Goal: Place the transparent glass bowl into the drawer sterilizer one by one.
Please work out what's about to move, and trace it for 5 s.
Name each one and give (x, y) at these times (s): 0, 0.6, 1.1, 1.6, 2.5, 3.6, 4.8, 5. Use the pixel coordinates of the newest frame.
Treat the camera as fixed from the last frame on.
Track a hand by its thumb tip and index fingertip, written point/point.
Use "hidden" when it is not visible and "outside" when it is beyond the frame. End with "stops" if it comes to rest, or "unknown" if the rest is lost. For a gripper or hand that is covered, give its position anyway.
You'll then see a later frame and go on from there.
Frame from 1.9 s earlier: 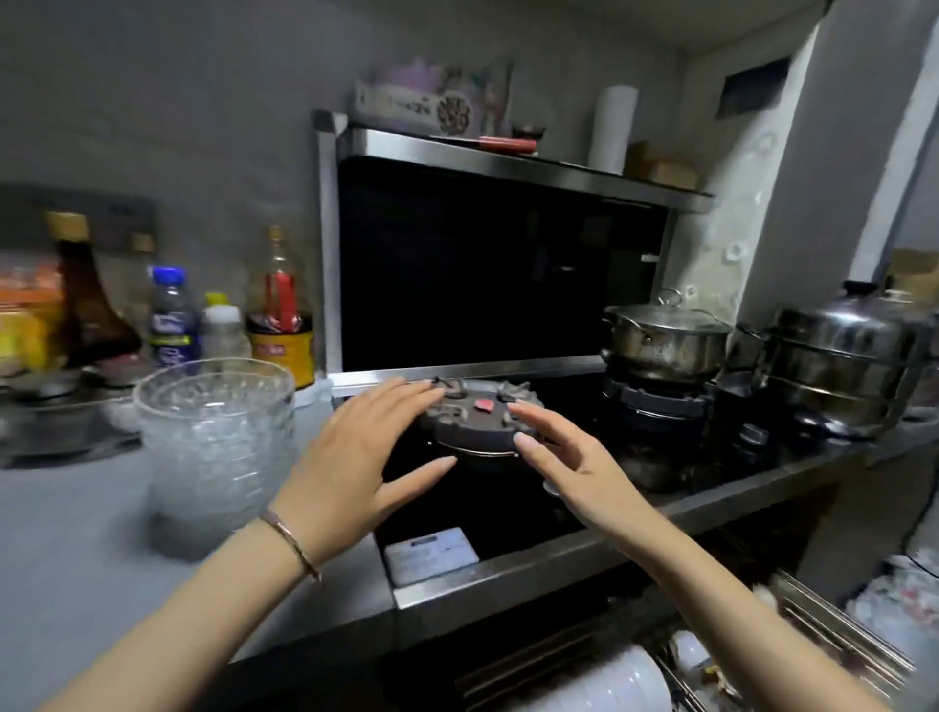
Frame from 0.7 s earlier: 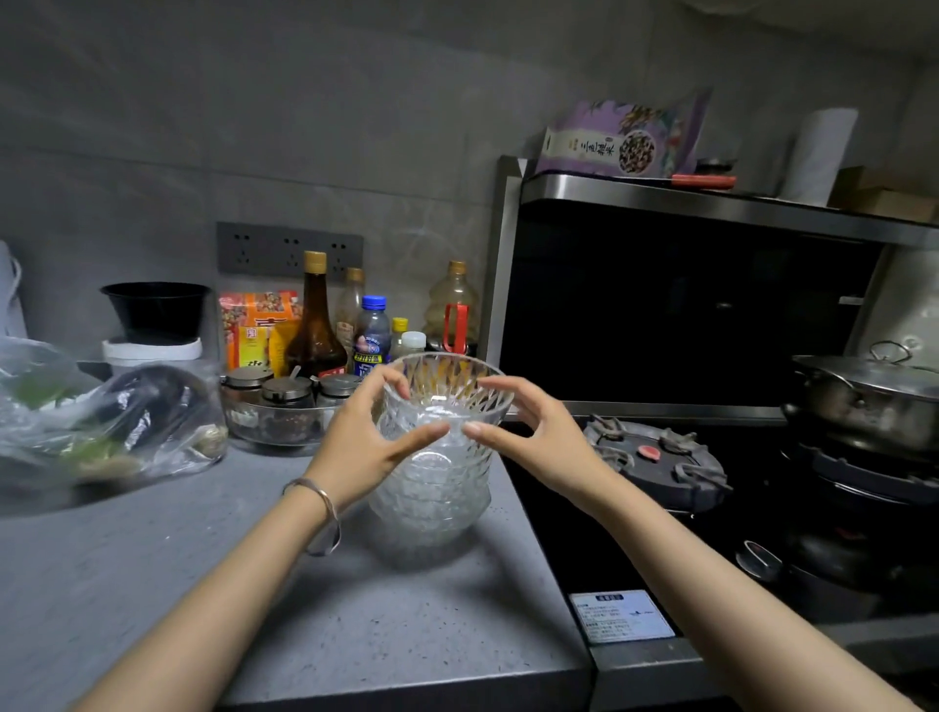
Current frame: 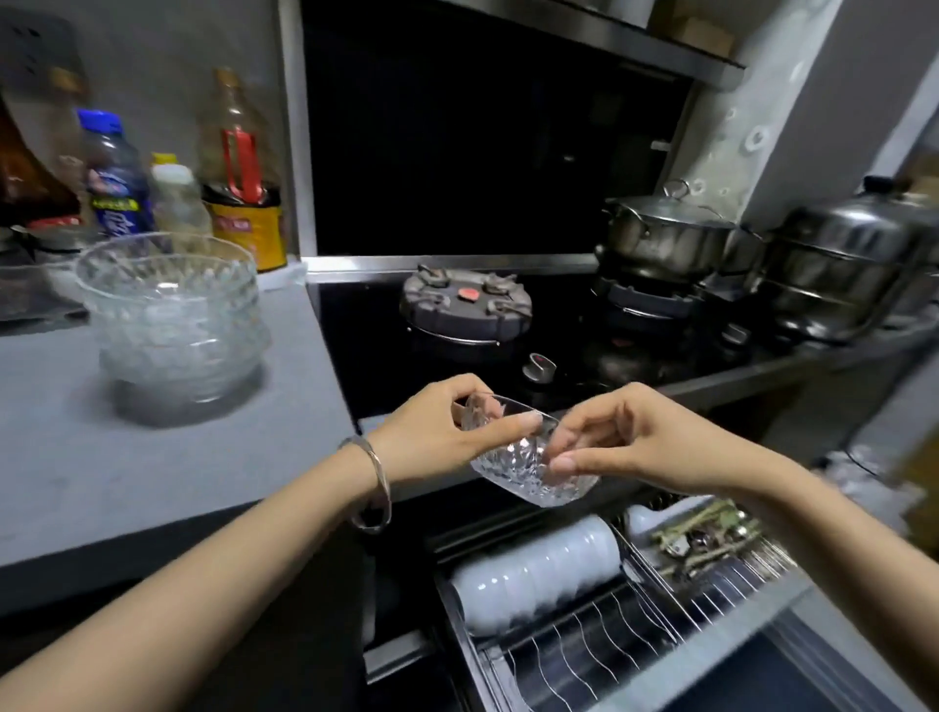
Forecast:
clear glass bowl: (528, 455) (562, 613) (528, 666) (520, 684) stops
clear glass bowl: (170, 286) (170, 286) (170, 286) (170, 286) (170, 286) (187, 293) (591, 485) (610, 557)
left hand: (537, 423)/(500, 423) (515, 655)/(491, 565) (504, 711)/(479, 596) (503, 710)/(477, 596) (538, 503)/(529, 416) (159, 310)/(140, 247) (577, 455)/(561, 412) (585, 551)/(565, 487)
right hand: (554, 472)/(539, 463) (562, 588)/(558, 595) (523, 630)/(522, 639) (507, 655)/(506, 665) (558, 418)/(541, 406) (172, 307)/(210, 246) (604, 485)/(587, 477) (610, 540)/(600, 541)

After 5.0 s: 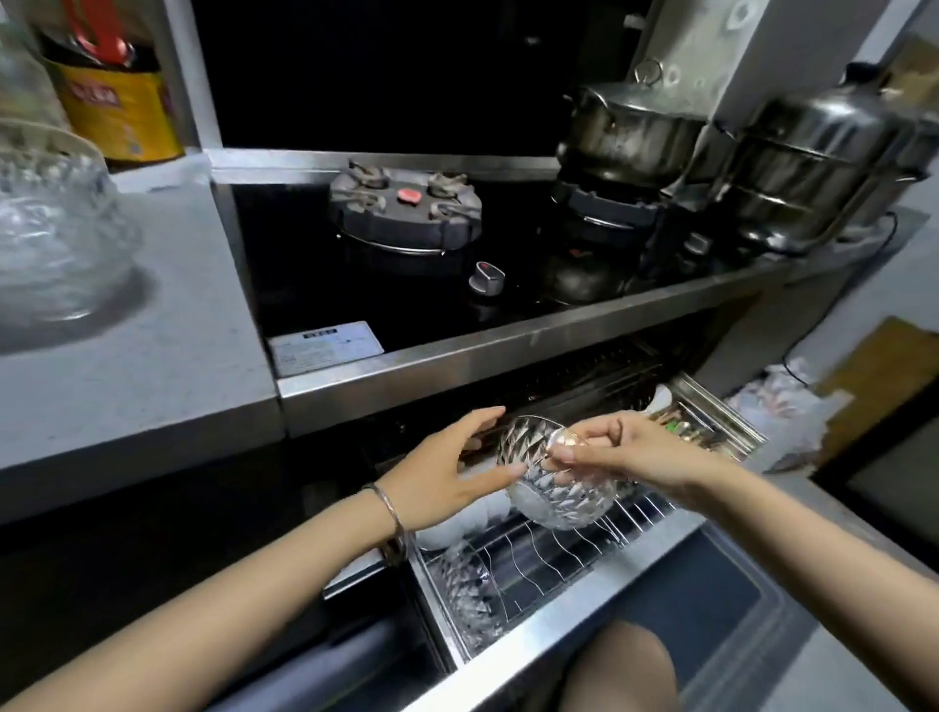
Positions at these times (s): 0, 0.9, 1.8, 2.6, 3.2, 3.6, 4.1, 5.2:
clear glass bowl: (555, 473) (512, 570) (496, 580) hidden hidden hidden hidden (502, 565)
clear glass bowl: (29, 191) (29, 191) (29, 191) (29, 191) (13, 200) (10, 190) (199, 185) (564, 505)
left hand: (526, 469)/(510, 405) (476, 582)/(439, 493) (476, 577)/(443, 496) (324, 300)/(302, 159) outside outside (112, 136)/(60, 158) (503, 558)/(472, 483)
right hand: (554, 457)/(545, 458) (499, 531)/(499, 540) (490, 536)/(499, 535) (381, 239)/(376, 185) (21, 202)/(31, 125) outside/(13, 161) (169, 155)/(183, 167) (562, 478)/(557, 487)

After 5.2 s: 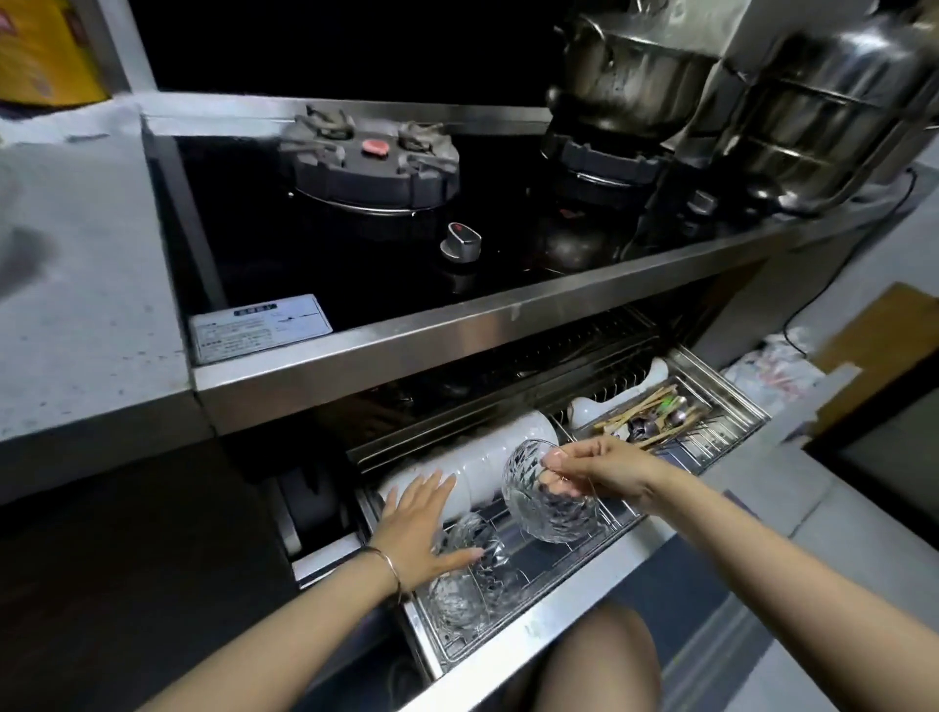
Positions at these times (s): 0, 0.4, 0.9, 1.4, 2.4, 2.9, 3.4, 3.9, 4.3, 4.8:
clear glass bowl: (550, 492) (527, 525) (508, 547) (504, 549) hidden hidden hidden hidden (508, 544) (508, 544)
clear glass bowl: outside outside outside outside outside outside outside outside (498, 317) (578, 444)
left hand: (484, 552)/(452, 470) (479, 570)/(440, 481) (479, 569)/(439, 480) (480, 570)/(441, 480) (54, 209)/(9, 29) outside outside outside (507, 292)/(443, 287) (539, 460)/(498, 391)
right hand: (548, 466)/(543, 474) (523, 490)/(519, 496) (500, 514)/(495, 523) (502, 522)/(510, 525) (221, 253)/(207, 122) outside outside (52, 143)/(80, 125) (527, 349)/(510, 345) (577, 436)/(570, 441)

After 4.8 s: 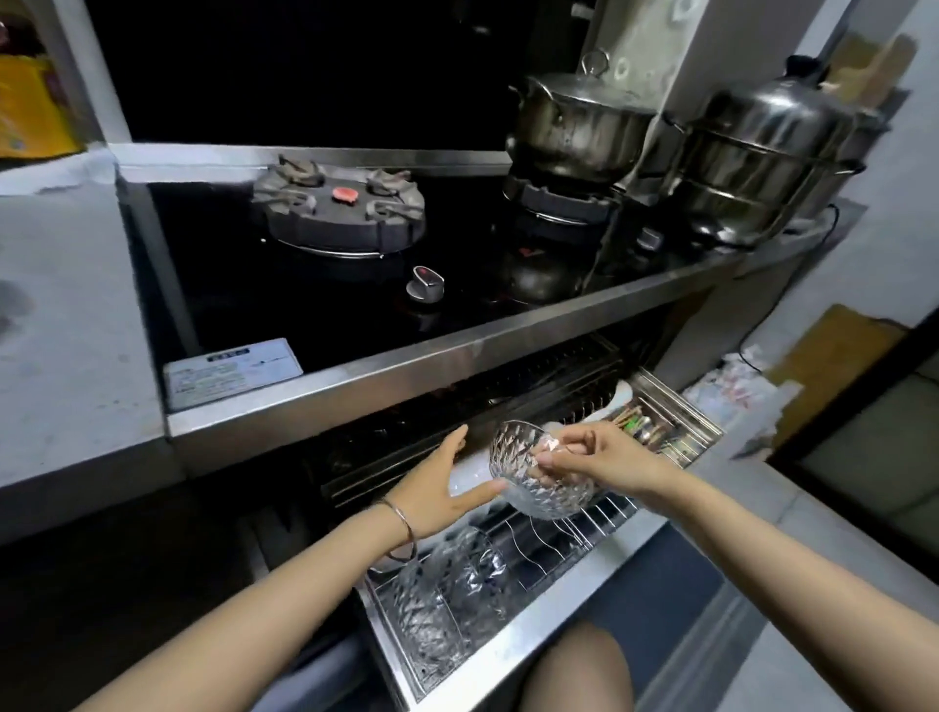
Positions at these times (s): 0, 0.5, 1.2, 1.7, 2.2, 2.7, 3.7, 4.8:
clear glass bowl: (540, 470) (529, 524) (506, 554) stops
clear glass bowl: outside outside outside outside outside outside outside (545, 386)
left hand: (505, 486)/(466, 420) (469, 574)/(427, 490) (468, 584)/(426, 497) (478, 566)/(437, 494) (505, 428)/(486, 334) outside outside (522, 385)/(508, 325)
right hand: (540, 461)/(534, 467) (518, 491)/(523, 508) (490, 532)/(494, 546) (500, 509)/(506, 519) (526, 327)/(507, 316) (127, 241)/(98, 207) outside (548, 373)/(536, 378)

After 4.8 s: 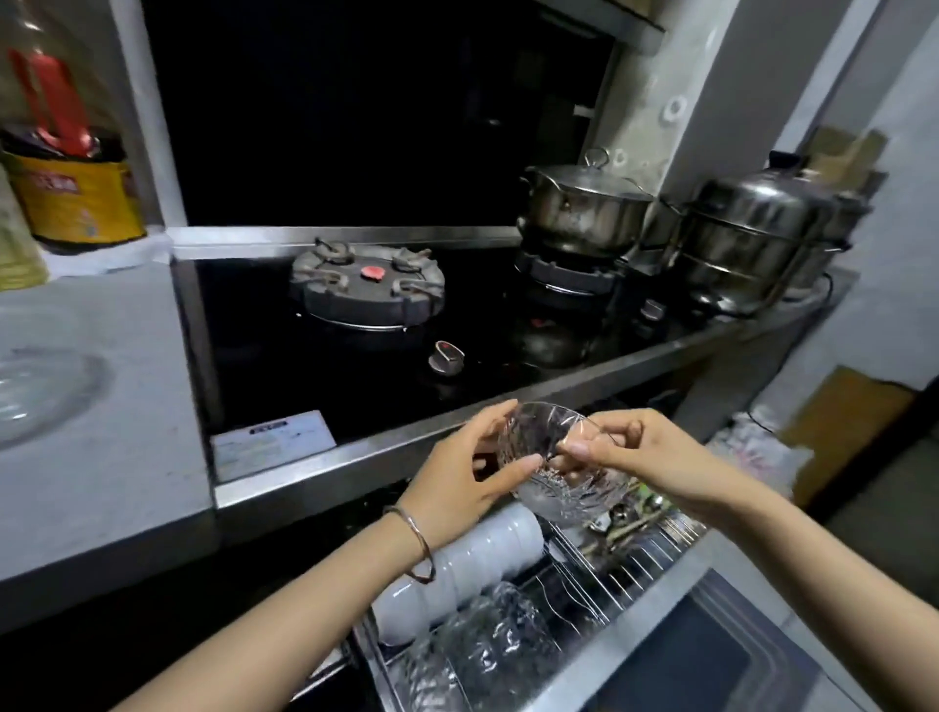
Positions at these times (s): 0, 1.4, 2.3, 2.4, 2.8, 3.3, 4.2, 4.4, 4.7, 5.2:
clear glass bowl: (563, 464) (545, 613) (549, 601) stops
clear glass bowl: (26, 385) (26, 385) (26, 385) (26, 385) (26, 385) (15, 381) (213, 362) (390, 398) (550, 484) (597, 530)
left hand: (541, 462)/(526, 401) (515, 648)/(476, 557) (562, 537)/(547, 438) (537, 501)/(524, 393) (153, 387)/(145, 274) outside (132, 320)/(151, 364) (355, 347)/(351, 393) (554, 437)/(538, 470) (548, 562)/(533, 507)
right hand: (566, 451)/(554, 454) (526, 588)/(539, 603) (578, 445)/(572, 423) (553, 418)/(542, 388) (264, 379)/(261, 332) (15, 410)/(18, 354) (175, 351)/(204, 349) (387, 360)/(381, 370) (573, 454)/(554, 455) (605, 506)/(597, 512)

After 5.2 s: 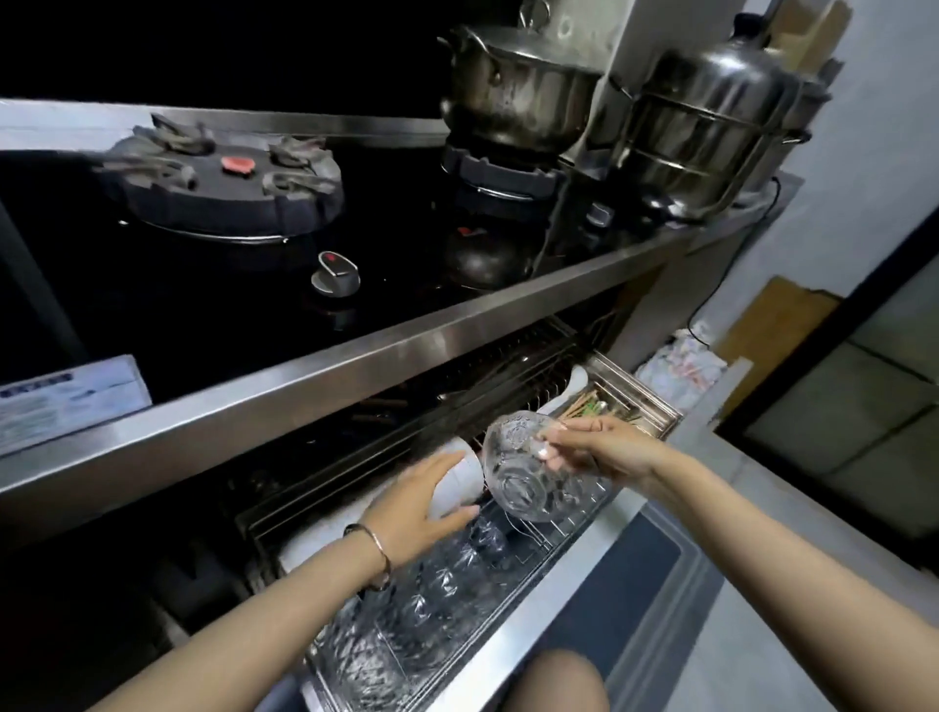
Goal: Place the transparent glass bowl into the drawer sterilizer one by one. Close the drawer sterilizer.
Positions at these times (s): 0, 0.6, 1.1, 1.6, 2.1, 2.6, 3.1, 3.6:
clear glass bowl: (534, 467) (524, 501) (518, 509) (518, 509) (509, 568) (509, 568) (509, 568) hidden
steel sterilizer drawer with wire rack: (477, 529) (477, 529) (477, 529) (477, 529) (477, 529) (514, 629) (478, 582) (446, 491)
left hand: (480, 506)/(465, 446) (489, 563)/(457, 483) (489, 564)/(455, 484) (490, 565)/(455, 487) (489, 573)/(460, 472) (406, 565)/(382, 415) (261, 508)/(237, 347) (266, 498)/(245, 351)
right hand: (543, 440)/(535, 446) (519, 472)/(517, 486) (501, 487)/(505, 499) (499, 494)/(501, 507) (525, 492)/(523, 459) (461, 669)/(565, 554) (400, 594)/(485, 500) (340, 502)/(411, 414)

